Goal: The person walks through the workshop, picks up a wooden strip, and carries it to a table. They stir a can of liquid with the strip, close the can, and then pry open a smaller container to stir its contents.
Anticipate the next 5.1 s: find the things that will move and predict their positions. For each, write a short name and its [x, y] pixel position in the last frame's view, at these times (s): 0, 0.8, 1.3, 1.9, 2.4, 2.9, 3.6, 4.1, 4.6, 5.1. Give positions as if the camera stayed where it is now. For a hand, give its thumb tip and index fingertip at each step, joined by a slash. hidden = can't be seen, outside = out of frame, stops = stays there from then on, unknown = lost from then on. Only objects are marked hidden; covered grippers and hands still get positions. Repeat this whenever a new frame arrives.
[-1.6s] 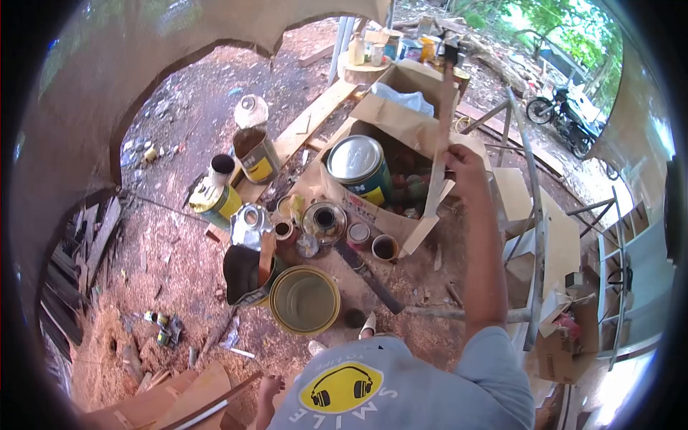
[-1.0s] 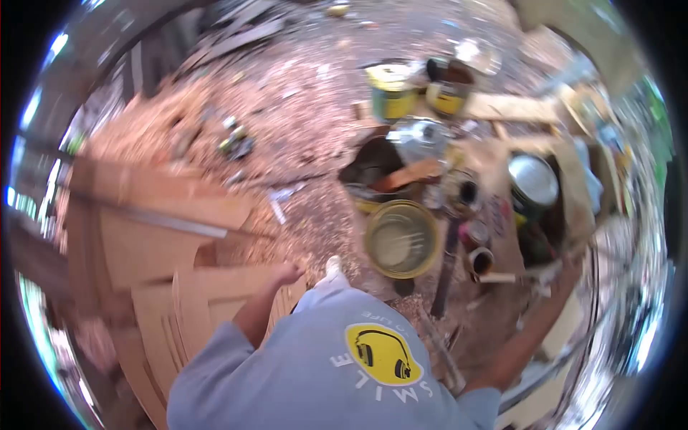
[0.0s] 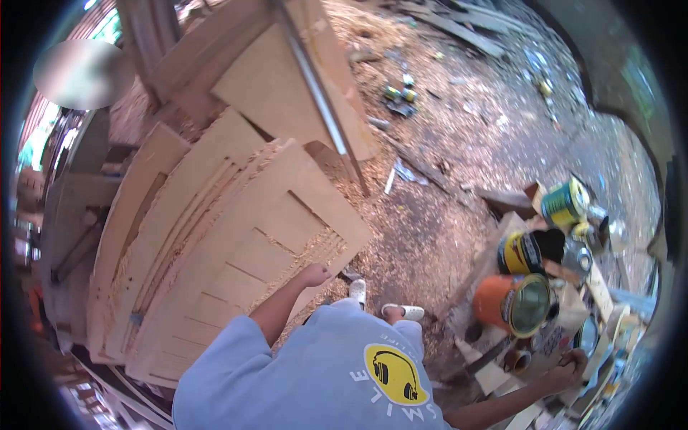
left hand: [331, 275]/[326, 276] [321, 375]/[324, 380] [347, 377]/[351, 380] [318, 412]/[324, 409] [292, 412]/[300, 410] [245, 425]/[254, 425] outside outside outside outside
right hand: [571, 358]/[574, 351] [378, 156]/[368, 154] [265, 262]/[260, 266] [221, 336]/[219, 337] [221, 325]/[223, 323] [181, 380]/[183, 380] [183, 404]/[184, 402] [164, 425]/[165, 423] outside outside

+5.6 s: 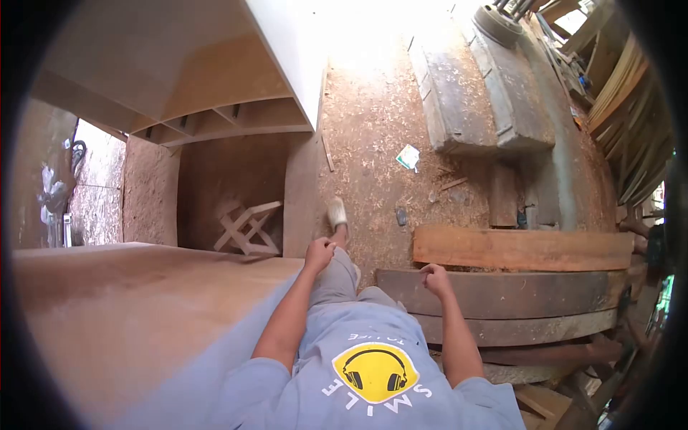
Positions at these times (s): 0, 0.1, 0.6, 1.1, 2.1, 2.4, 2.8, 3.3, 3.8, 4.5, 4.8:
short wooden strip with white patch: [328, 154] [328, 154] [328, 154] [327, 150] [492, 132] [522, 154] [553, 211] [527, 171] [524, 187] [511, 190] [498, 186]
left hand: [334, 247]/[334, 246] [337, 231]/[335, 230] [339, 176]/[335, 179] [334, 162]/[330, 163] [460, 124]/[461, 120] [485, 131]/[485, 129] [373, 131]/[374, 132] [502, 143]/[499, 137] [503, 135]/[505, 127] [491, 148]/[503, 123] [486, 150]/[501, 133]
right hand: [429, 275]/[423, 273] [425, 262]/[419, 260] [398, 181]/[401, 181] [401, 160]/[405, 158] [487, 120]/[483, 119] [540, 140]/[534, 141] [565, 197]/[557, 197] [559, 165]/[558, 167] [553, 181]/[551, 180] [538, 177]/[532, 176] [516, 164]/[508, 164]

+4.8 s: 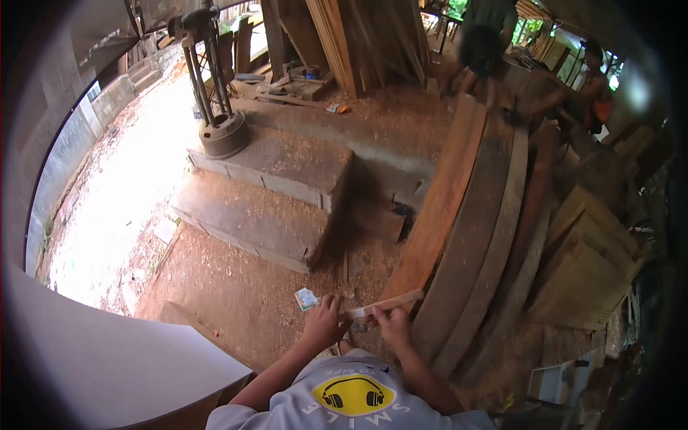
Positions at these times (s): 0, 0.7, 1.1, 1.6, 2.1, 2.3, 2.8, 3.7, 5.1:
short wooden strip with white patch: [381, 306] [300, 320] [287, 355] [306, 332] [328, 301] [351, 274] [361, 262] hidden hidden
left hand: [350, 321]/[340, 296] [303, 336]/[294, 340] [282, 363]/[275, 363] [297, 335]/[291, 340] [323, 316]/[314, 309] [329, 323]/[322, 323] [284, 308]/[278, 309] [263, 171]/[258, 184] [316, 68]/[317, 71]
right hand: [374, 307]/[371, 311] [387, 358]/[391, 358] [399, 380]/[400, 384] [389, 376]/[391, 379] [404, 374]/[403, 376] [397, 368]/[396, 373] [389, 316]/[389, 321] [338, 146]/[345, 149] [393, 99]/[398, 105]

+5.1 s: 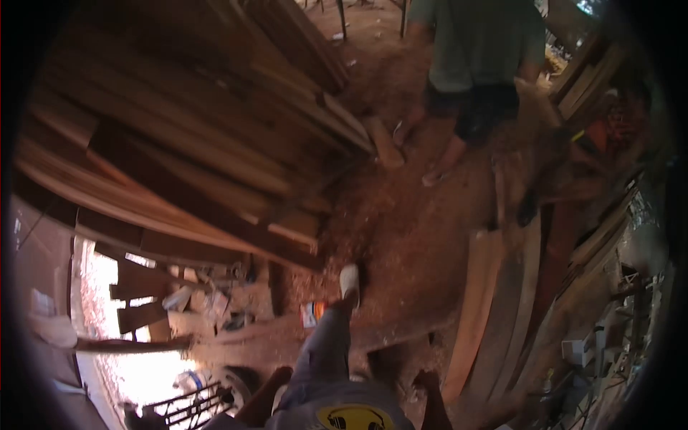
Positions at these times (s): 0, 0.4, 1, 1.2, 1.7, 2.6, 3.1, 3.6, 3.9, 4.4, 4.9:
left hand: [293, 376]/[293, 373] [296, 245]/[293, 249] [368, 84]/[362, 93] [381, 52]/[376, 59] [381, 37]/[377, 37] [351, 29]/[348, 32] [389, 18]/[385, 20] [421, 8]/[418, 10] [429, 5]/[426, 7] [439, 7]/[437, 8] [467, 8]/[465, 8]
right hand: [413, 377]/[420, 378] [437, 245]/[435, 257] [443, 198]/[441, 207] [436, 153]/[436, 162] [465, 83]/[463, 88] [400, 47]/[402, 51] [435, 19]/[434, 20] [441, 13]/[441, 15] [451, 9]/[451, 10] [474, 9]/[474, 10] [482, 20]/[481, 20]

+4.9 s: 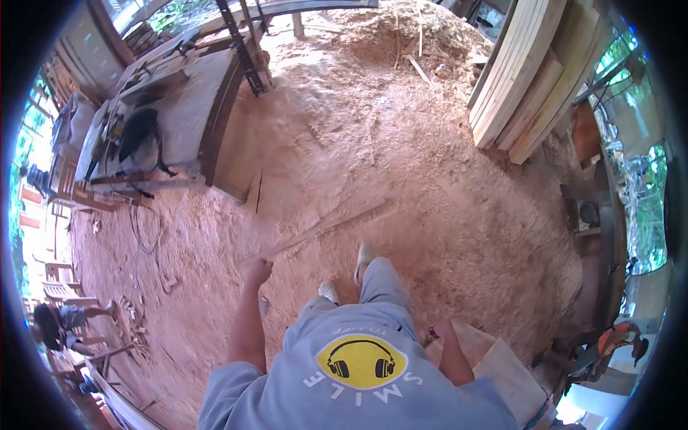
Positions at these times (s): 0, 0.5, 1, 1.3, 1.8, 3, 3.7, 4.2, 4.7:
long yellowish wooden strip: [372, 142] [372, 142] [369, 144] [372, 129] [392, 114] outside outside outside outside
left hand: [272, 263]/[269, 268] [332, 248]/[327, 254] [341, 242]/[340, 249] [337, 234]/[334, 242] [358, 172]/[360, 179] outside outside outside outside
right hand: [429, 319]/[428, 323] [392, 169]/[394, 174] [367, 159]/[370, 162] [378, 138]/[376, 140] [399, 144]/[393, 144] outside outside outside outside

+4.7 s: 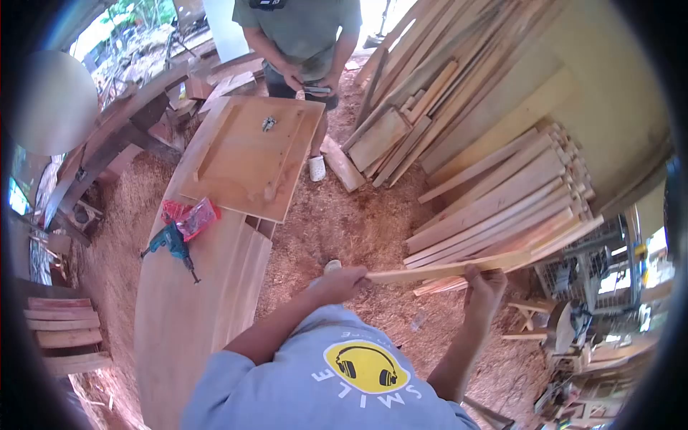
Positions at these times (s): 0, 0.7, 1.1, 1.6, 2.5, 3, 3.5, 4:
long yellowish wooden strip: [446, 270] [469, 101] [449, 56] [411, 3] [334, 20] outside outside outside
black strap: hidden hidden hidden hidden hidden [293, 9] outside outside
left hand: [365, 286]/[361, 280] [427, 111]/[424, 111] [368, 90]/[365, 95] [326, 95]/[322, 102] [303, 57]/[301, 61] [300, 6]/[300, 7] outside outside
right hand: [467, 268]/[474, 260] [481, 90]/[481, 94] [467, 46]/[467, 48] outside [334, 16]/[334, 18] outside outside outside

